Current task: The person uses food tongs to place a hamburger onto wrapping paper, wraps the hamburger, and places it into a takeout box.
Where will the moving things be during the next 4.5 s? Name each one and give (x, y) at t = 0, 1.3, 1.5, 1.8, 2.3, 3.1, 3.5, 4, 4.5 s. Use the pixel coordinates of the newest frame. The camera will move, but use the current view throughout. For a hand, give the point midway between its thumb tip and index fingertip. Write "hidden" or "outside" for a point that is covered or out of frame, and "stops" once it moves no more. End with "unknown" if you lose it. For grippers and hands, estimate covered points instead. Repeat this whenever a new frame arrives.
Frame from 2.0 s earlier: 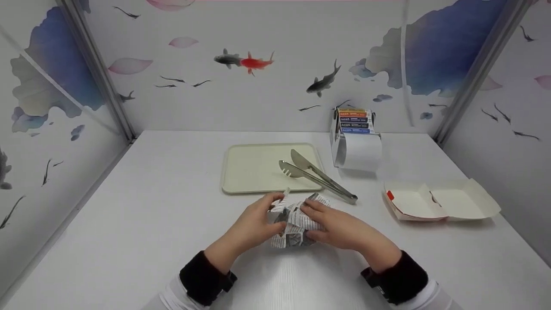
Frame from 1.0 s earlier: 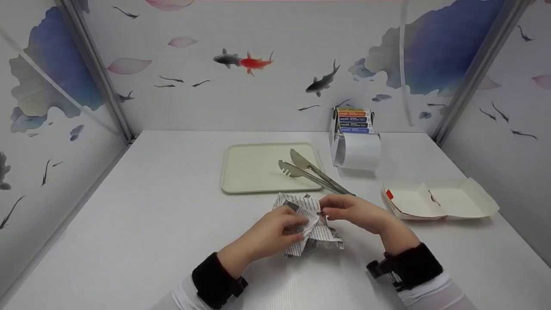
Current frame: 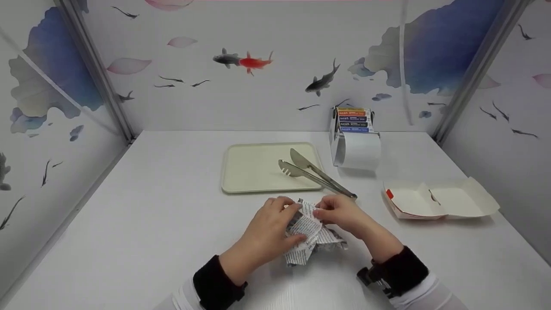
right hand: (319, 215) (361, 166) (360, 156) (360, 151) (357, 156) (361, 148) (361, 151) (359, 156) (351, 157)

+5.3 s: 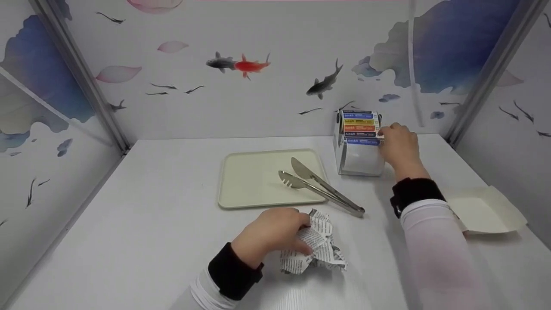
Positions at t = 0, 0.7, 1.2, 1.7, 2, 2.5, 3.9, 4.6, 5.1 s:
blue sticker label: (362, 141) (362, 141) (361, 140) (361, 139) (361, 139) (361, 139) (355, 137) (335, 132) (344, 153)
right hand: (383, 142) (385, 146) (383, 144) (383, 141) (382, 144) (382, 143) (375, 132) (347, 119) (362, 149)

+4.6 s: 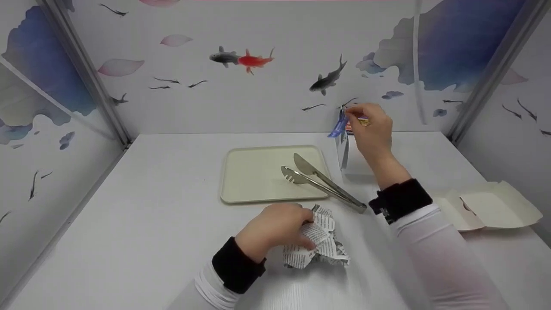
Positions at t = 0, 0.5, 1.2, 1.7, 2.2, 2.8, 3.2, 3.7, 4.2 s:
blue sticker label: (339, 127) (349, 149) (340, 208) (340, 212) (337, 219) (333, 223) (331, 227) stops
left hand: (315, 236) (316, 236) (317, 231) (319, 224) (326, 234) stops
right hand: (351, 115) (367, 145) (354, 203) (351, 208) (349, 212) (348, 216) (344, 229) (341, 233) (338, 230)

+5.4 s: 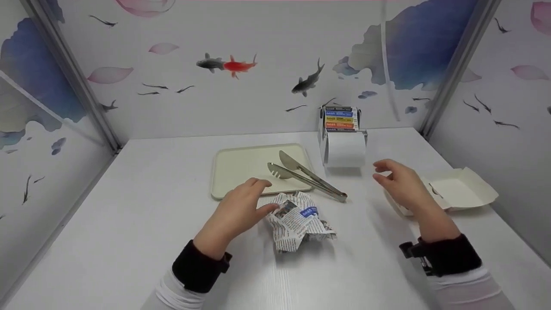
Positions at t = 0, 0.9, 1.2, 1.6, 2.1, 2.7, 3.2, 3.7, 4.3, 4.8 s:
hamburger wrapped in newsprint paper: (298, 222) (298, 222) (298, 222) (298, 222) (296, 222) (307, 226) (258, 236) (238, 238) (242, 243) (247, 246)
white and red clamshell takeout box: (444, 192) hidden hidden (418, 169) (368, 150) (355, 150) (309, 186) (304, 217) (310, 225) (310, 225)
blue sticker label: (309, 212) (309, 212) (309, 212) (309, 212) (308, 212) (316, 215) (270, 227) (252, 229) (257, 235) (262, 234)
left hand: (278, 197) (272, 202) (273, 204) (275, 211) (272, 212) (279, 214) (236, 221) (217, 223) (225, 233) (228, 240)

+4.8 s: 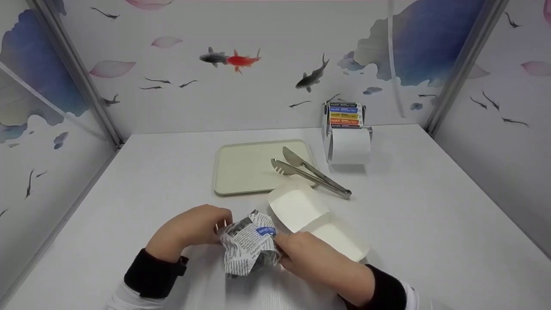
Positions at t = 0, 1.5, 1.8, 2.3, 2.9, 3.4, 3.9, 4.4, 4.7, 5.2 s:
hamburger wrapped in newsprint paper: (251, 243) (310, 235) (309, 236) (308, 240) (310, 237) (311, 238) (310, 240) (289, 248) stops
white and red clamshell takeout box: (315, 222) (309, 204) (309, 202) (312, 204) (312, 203) (312, 203) (309, 204) (299, 221) (295, 220) (289, 212)
blue sticker label: (266, 231) (326, 226) (326, 226) (322, 232) (324, 227) (322, 231) (321, 233) (306, 242) stops
left hand: (232, 236) (290, 221) (294, 224) (300, 237) (304, 231) (307, 237) (304, 239) (281, 228) (277, 207) (270, 186)
right hand: (286, 254) (343, 245) (334, 227) (326, 240) (326, 237) (324, 237) (323, 235) (334, 198) (329, 194) (315, 186)

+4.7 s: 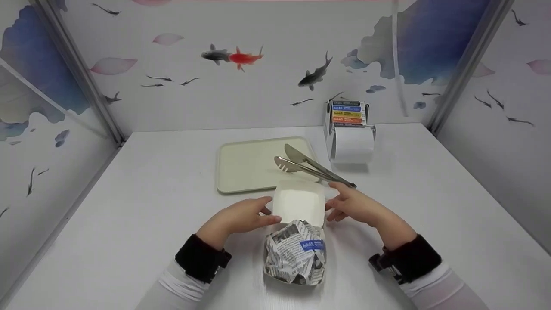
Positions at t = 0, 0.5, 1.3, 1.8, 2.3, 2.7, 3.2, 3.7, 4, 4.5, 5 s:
white and red clamshell takeout box: (298, 220) (292, 211) (290, 224) (290, 231) (291, 229) (290, 227) (287, 224) (289, 215) (288, 215) (288, 212) (295, 208)
left hand: (280, 207) (272, 185) (275, 219) (282, 235) (286, 233) (288, 230) (287, 225) (289, 214) (288, 215) (288, 208) (293, 206)
right hand: (332, 193) (318, 185) (309, 214) (309, 234) (304, 232) (302, 233) (298, 230) (306, 218) (304, 223) (305, 220) (311, 210)

